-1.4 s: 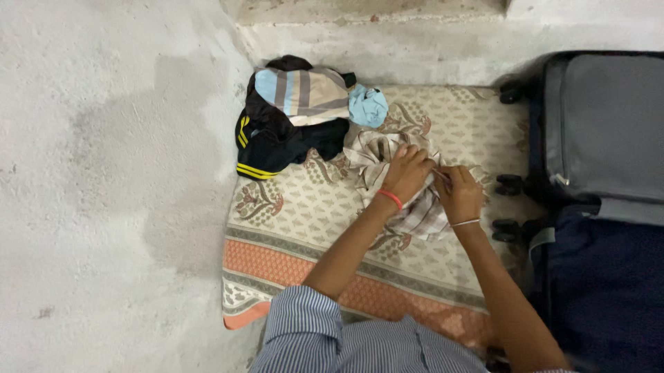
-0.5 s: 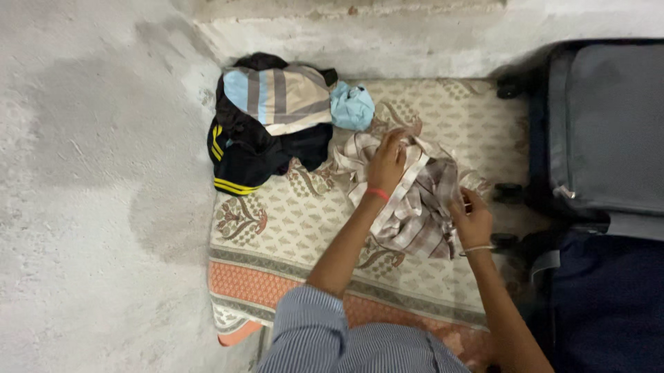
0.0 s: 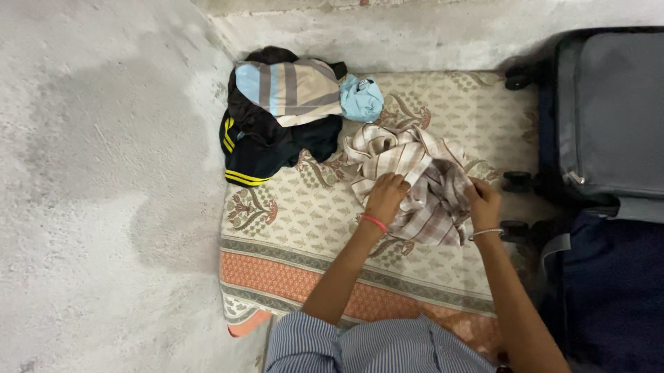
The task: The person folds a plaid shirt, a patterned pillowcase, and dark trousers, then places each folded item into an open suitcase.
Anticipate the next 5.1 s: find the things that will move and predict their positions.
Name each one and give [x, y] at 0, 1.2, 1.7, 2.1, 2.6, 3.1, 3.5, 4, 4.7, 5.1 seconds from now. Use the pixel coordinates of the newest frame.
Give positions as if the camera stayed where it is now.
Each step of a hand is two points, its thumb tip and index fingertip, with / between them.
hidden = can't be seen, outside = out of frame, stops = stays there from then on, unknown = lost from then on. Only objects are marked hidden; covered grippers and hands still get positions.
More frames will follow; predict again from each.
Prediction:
brown and white plaid shirt: [415, 181] [409, 172] [403, 171] [403, 169] [407, 182] [415, 164] [419, 144] [417, 143] [418, 150] [408, 161]
left hand: [401, 192]/[404, 191] [424, 192]/[417, 178] [423, 194]/[436, 181] [422, 196]/[428, 187] [386, 151]/[378, 141] [388, 150]/[392, 151] [326, 167]/[318, 162] [392, 151]/[380, 137] [296, 131]/[296, 130] [322, 159]/[310, 152]
right hand: [466, 186]/[466, 177] [430, 204]/[435, 192] [435, 198]/[441, 191] [433, 200]/[433, 194] [436, 204]/[457, 181] [446, 166]/[453, 149] [466, 217]/[452, 184] [442, 168]/[438, 153] [561, 137]/[553, 133] [475, 167]/[465, 150]

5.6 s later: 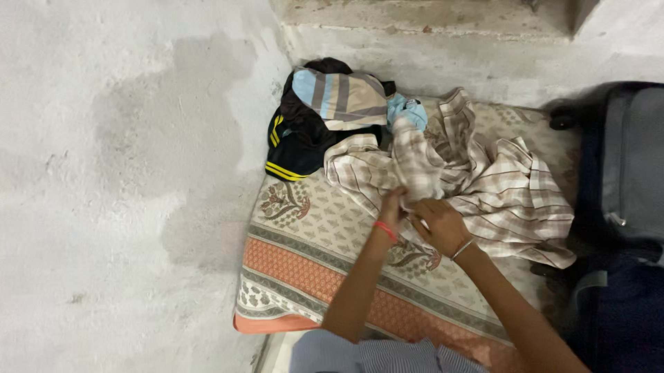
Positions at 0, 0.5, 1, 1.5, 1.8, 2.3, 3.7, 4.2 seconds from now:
brown and white plaid shirt: [456, 186] [425, 191] [421, 200] [438, 207] [437, 221] [441, 219] [432, 128] [424, 191]
left hand: [403, 187]/[407, 189] [298, 206]/[288, 206] [366, 234]/[369, 221] [353, 209]/[360, 203] [356, 233]/[351, 225] [330, 196]/[345, 182] [295, 111]/[306, 87] [296, 234]/[308, 230]
right hand: [413, 217]/[410, 207] [404, 222]/[404, 197] [465, 228]/[454, 208] [492, 259]/[489, 256] [509, 298]/[511, 295] [576, 266]/[569, 249] [590, 168]/[583, 156] [510, 297]/[499, 284]

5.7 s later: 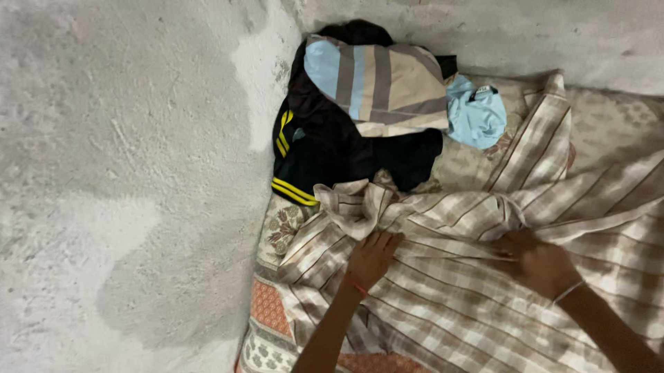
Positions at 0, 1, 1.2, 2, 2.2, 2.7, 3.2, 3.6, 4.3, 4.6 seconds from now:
brown and white plaid shirt: [477, 264] [477, 257] [469, 230] [449, 207] [427, 194] [449, 240] [494, 300] [492, 300] [524, 322] [512, 321]
left hand: [394, 252]/[400, 234] [375, 255]/[392, 240] [375, 243]/[351, 206] [329, 242]/[312, 225] [291, 253]/[279, 244] [368, 290]/[363, 270] outside/[347, 340] [342, 357]/[345, 340] outside outside
right hand: [490, 264]/[490, 240] [488, 58]/[496, 21] [476, 90]/[486, 63] [404, 72]/[396, 79] [403, 61]/[397, 51] [479, 293]/[487, 281] outside outside outside outside

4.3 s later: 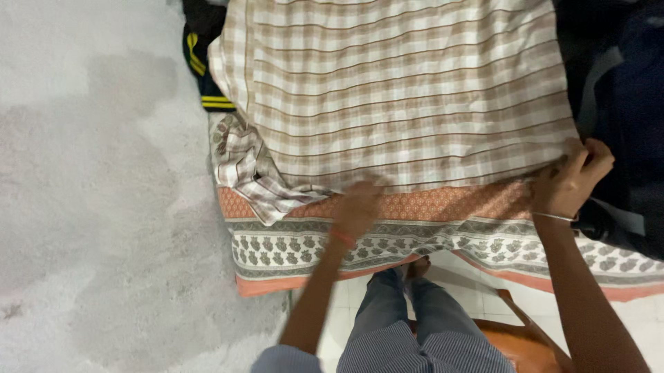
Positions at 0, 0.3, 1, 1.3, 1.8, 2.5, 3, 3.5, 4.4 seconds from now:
brown and white plaid shirt: [399, 93] [387, 95] [404, 88] [391, 91] [374, 62] [374, 59] [365, 67] [344, 72] [319, 69]
left hand: [376, 199]/[383, 182] [503, 191]/[496, 169] [398, 198]/[390, 184] [323, 200]/[322, 188] [302, 123]/[304, 114] [392, 136]/[385, 104] [377, 134]/[367, 104] [241, 182]/[232, 188] [248, 151]/[233, 143]
right hand: [561, 170]/[570, 149] [552, 162]/[573, 144] [510, 193]/[504, 172] [510, 200]/[507, 172] [514, 70]/[514, 66] [463, 116]/[476, 79] [476, 97]/[490, 57] [291, 179]/[280, 141] [282, 115]/[277, 100]

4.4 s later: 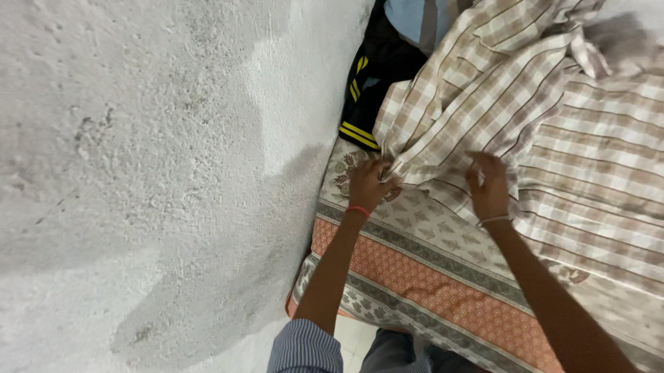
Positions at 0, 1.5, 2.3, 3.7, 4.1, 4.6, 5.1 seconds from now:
brown and white plaid shirt: [539, 145] [548, 150] [569, 156] [596, 156] [584, 145] [586, 155] [587, 172]
left hand: [400, 182]/[386, 165] [471, 113]/[495, 120] [436, 171]/[435, 173] [467, 167]/[454, 198] [570, 86]/[578, 63] [547, 46]/[546, 23] [511, 117]/[539, 101]
right hand: [469, 170]/[472, 152] [618, 49]/[596, 63] outside outside outside outside outside

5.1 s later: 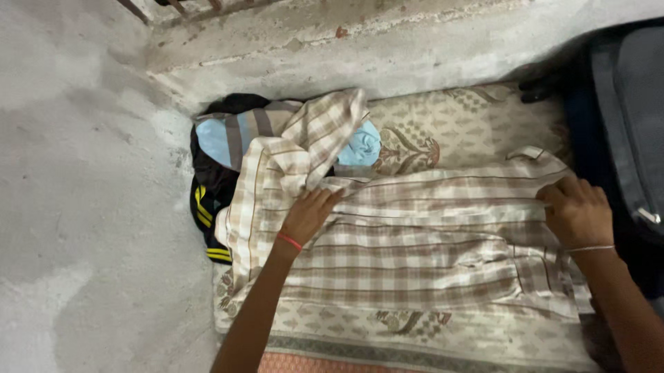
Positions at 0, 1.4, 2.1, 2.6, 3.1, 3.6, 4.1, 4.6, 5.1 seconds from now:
brown and white plaid shirt: [399, 233] [406, 238] [369, 236] [371, 236] [374, 239] [365, 250] [391, 240] [390, 249] [359, 228]
left hand: [325, 207]/[338, 188] [425, 175]/[421, 164] [261, 236]/[276, 226] [253, 196]/[269, 200] [259, 182]/[255, 183] [280, 221]/[280, 210] [286, 248]/[281, 226] [274, 216]/[266, 205] [241, 188]/[225, 181]
right hand: [553, 200]/[544, 199] [534, 153]/[537, 139] [333, 143]/[335, 140] [309, 244]/[317, 240] [308, 252]/[307, 206] [308, 235]/[309, 216] [495, 208]/[496, 207] [495, 230]/[516, 216] [245, 306]/[244, 268]

